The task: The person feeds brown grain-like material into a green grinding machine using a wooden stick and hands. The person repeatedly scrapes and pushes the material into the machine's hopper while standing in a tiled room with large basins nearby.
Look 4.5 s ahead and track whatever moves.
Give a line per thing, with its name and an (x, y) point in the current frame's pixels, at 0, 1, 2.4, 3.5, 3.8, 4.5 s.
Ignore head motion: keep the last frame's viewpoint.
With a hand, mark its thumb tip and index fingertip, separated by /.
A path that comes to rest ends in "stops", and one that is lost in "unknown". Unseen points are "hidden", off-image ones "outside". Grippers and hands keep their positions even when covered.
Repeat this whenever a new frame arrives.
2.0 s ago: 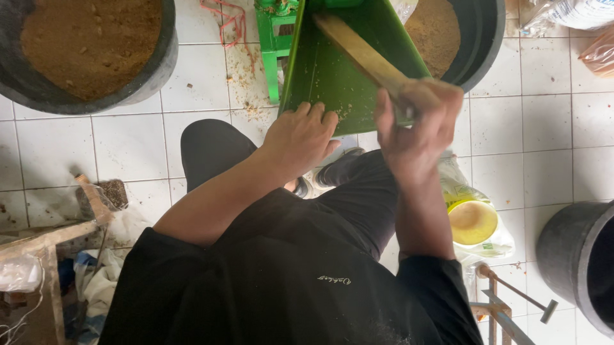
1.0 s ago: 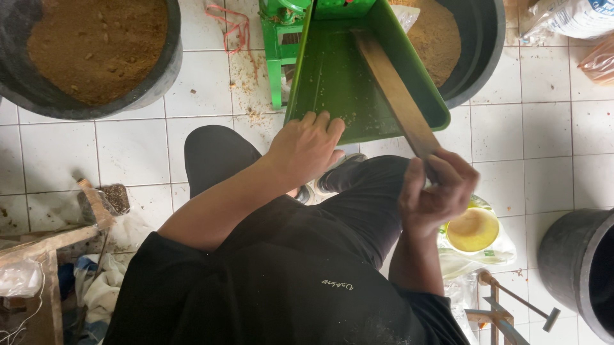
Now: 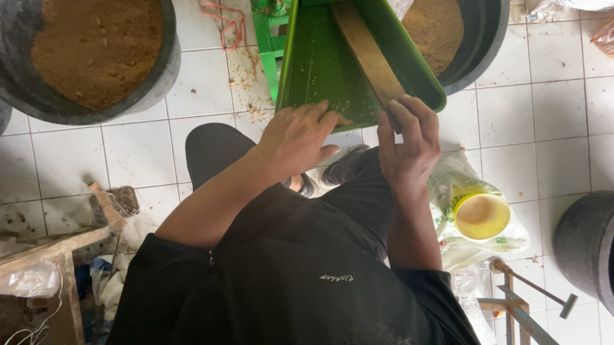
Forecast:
flat wooden stick: (371, 59) (428, 122) (390, 86) (370, 64) (377, 88) (370, 77)
small tan root piece: (345, 122) (353, 92) hidden hidden hidden hidden
left hand: (335, 151)/(332, 121) (336, 152)/(343, 109) (337, 148)/(326, 124) stops
right hand: (386, 118)/(398, 109) (479, 202)/(491, 201) (416, 145)/(431, 146) (385, 125)/(398, 119) (398, 148)/(413, 147) (387, 142)/(399, 138)

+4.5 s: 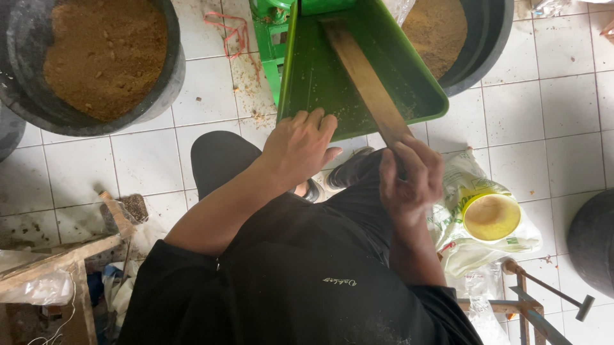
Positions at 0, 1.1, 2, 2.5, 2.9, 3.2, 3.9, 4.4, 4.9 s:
flat wooden stick: (367, 84) (367, 81) (376, 82) (418, 110) (423, 117) (422, 118) (418, 122) (369, 94) (399, 101)
left hand: (335, 154)/(324, 132) (335, 152)/(323, 131) (335, 153)/(323, 133) (334, 154)/(324, 132) (333, 153)/(324, 133) (333, 155)/(337, 118) (335, 157)/(328, 127) (333, 153)/(324, 132) (334, 153)/(324, 132)
right hand: (387, 148)/(399, 144) (381, 143)/(391, 139) (392, 137)/(401, 132) (450, 174)/(466, 168) (460, 179)/(477, 175) (461, 182)/(479, 177) (459, 188)/(473, 187) (408, 149)/(423, 149) (426, 160)/(439, 164)

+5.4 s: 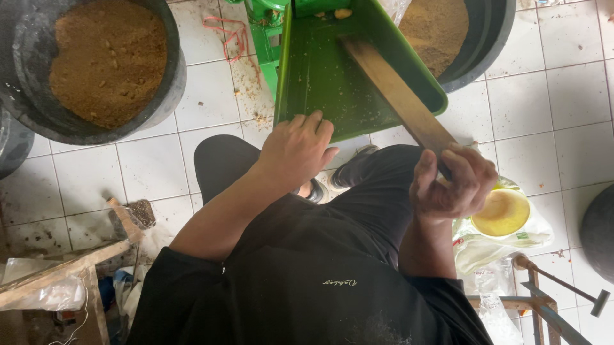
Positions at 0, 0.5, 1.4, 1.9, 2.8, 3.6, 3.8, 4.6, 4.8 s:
flat wooden stick: (403, 100) (419, 75) (419, 45) (428, 71) (412, 98) (442, 119) (450, 129) (417, 105) (406, 88)
small tan root piece: (342, 13) (342, 13) (326, 13) hidden hidden hidden hidden hidden hidden
small tan root piece: hidden hidden hidden hidden hidden (372, 51) (364, 30) (351, 16) (351, 16)
left hand: (333, 153)/(323, 130) (334, 152)/(323, 130) (333, 153)/(321, 131) (334, 153)/(322, 132) (330, 154)/(319, 131) (329, 150)/(318, 126) (327, 147)/(318, 128) (320, 158)/(309, 143) (318, 152)/(309, 142)
right hand: (432, 153)/(449, 157) (452, 101)/(472, 102) (483, 55)/(511, 44) (483, 117)/(505, 110) (447, 158)/(462, 155) (494, 201)/(505, 194) (504, 213)/(515, 204) (439, 152)/(461, 153) (430, 142)/(453, 145)

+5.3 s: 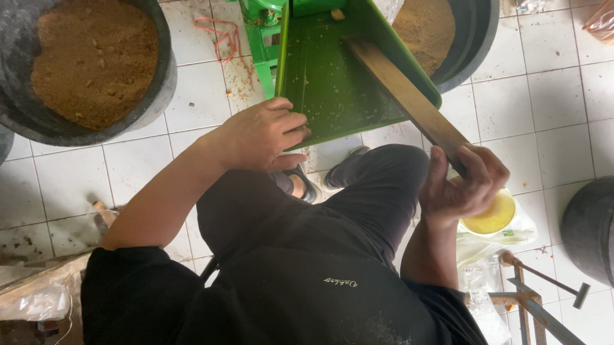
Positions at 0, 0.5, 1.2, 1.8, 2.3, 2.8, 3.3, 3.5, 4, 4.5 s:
flat wooden stick: (411, 101) (400, 53) (432, 32) (445, 56) (383, 62) (406, 110) (436, 125) (448, 130) (404, 92) (391, 90)
small tan root piece: (338, 14) (336, 11) (331, 17) (331, 17) (325, 12) hidden hidden hidden hidden hidden
left hand: (302, 160)/(301, 137) (308, 151)/(304, 139) (307, 152)/(303, 140) (309, 151)/(304, 140) (309, 151)/(303, 141) (310, 151)/(304, 134) (311, 147)/(311, 127) (311, 148)/(308, 128) stops
right hand: (433, 147)/(460, 151) (441, 75)/(476, 65) (492, 59)/(537, 46) (497, 81)/(539, 68) (417, 100)/(441, 106) (449, 165)/(467, 166) (482, 193)/(502, 188) (499, 207)/(519, 199) (443, 145)/(460, 144) (411, 129)/(430, 126)

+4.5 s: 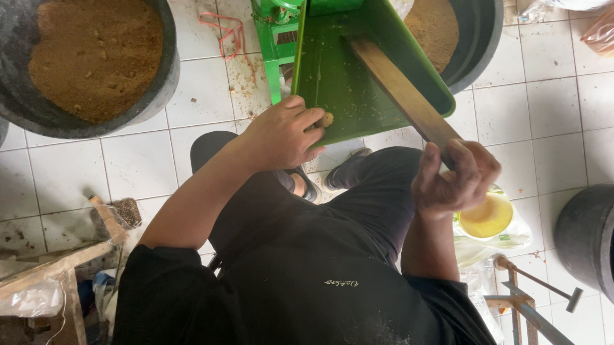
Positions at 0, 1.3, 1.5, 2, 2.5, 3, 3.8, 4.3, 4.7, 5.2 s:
flat wooden stick: (407, 96) (415, 131) (392, 85) (403, 102) (422, 101) (432, 113) (372, 110) (368, 86) (361, 77) (376, 103)
small tan root piece: (326, 119) (341, 17) (341, 17) hidden hidden hidden hidden hidden hidden hidden
left hand: (319, 153)/(316, 133) (319, 150)/(305, 137) (321, 149)/(306, 137) (321, 150)/(307, 139) (319, 150)/(310, 133) (317, 149)/(309, 132) (321, 145)/(301, 136) stops
right hand: (425, 135)/(445, 133) (463, 187)/(482, 181) (431, 149)/(451, 148) (423, 142)/(441, 139) (457, 159)/(473, 155) (469, 177)/(491, 171) (400, 165)/(419, 162) (382, 135)/(406, 134) (372, 128)/(392, 125) (391, 164)/(415, 165)

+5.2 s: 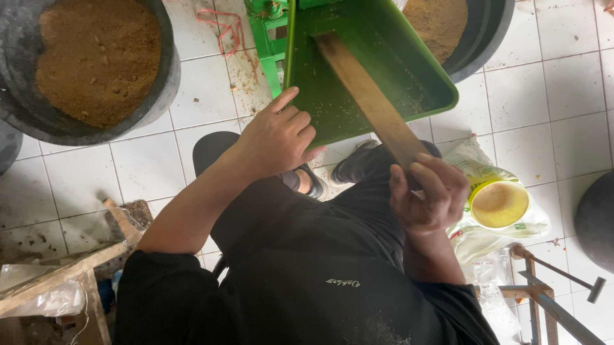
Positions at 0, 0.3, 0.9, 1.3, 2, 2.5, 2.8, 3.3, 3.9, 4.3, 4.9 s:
flat wooden stick: (372, 103) (369, 62) (430, 99) (457, 111) (409, 75) (387, 72) (368, 80) (364, 94) (371, 81) (364, 84) (364, 102)
left hand: (321, 150)/(298, 139) (319, 149)/(299, 137) (311, 151)/(297, 131) (323, 159)/(312, 102) (335, 122)/(323, 91) (322, 87)/(320, 68) (321, 90)/(313, 83) (319, 91)/(309, 89) (311, 86)/(303, 83) (317, 81)/(307, 79) (327, 101)/(327, 92)
right hand: (391, 166)/(416, 166) (383, 131)/(395, 127) (476, 165)/(493, 155) (490, 167)/(516, 166) (414, 116)/(441, 112) (389, 116)/(419, 110) (374, 130)/(404, 124) (359, 147)/(385, 143) (348, 124)/(367, 112) (347, 128)/(367, 119) (382, 144)/(397, 140)

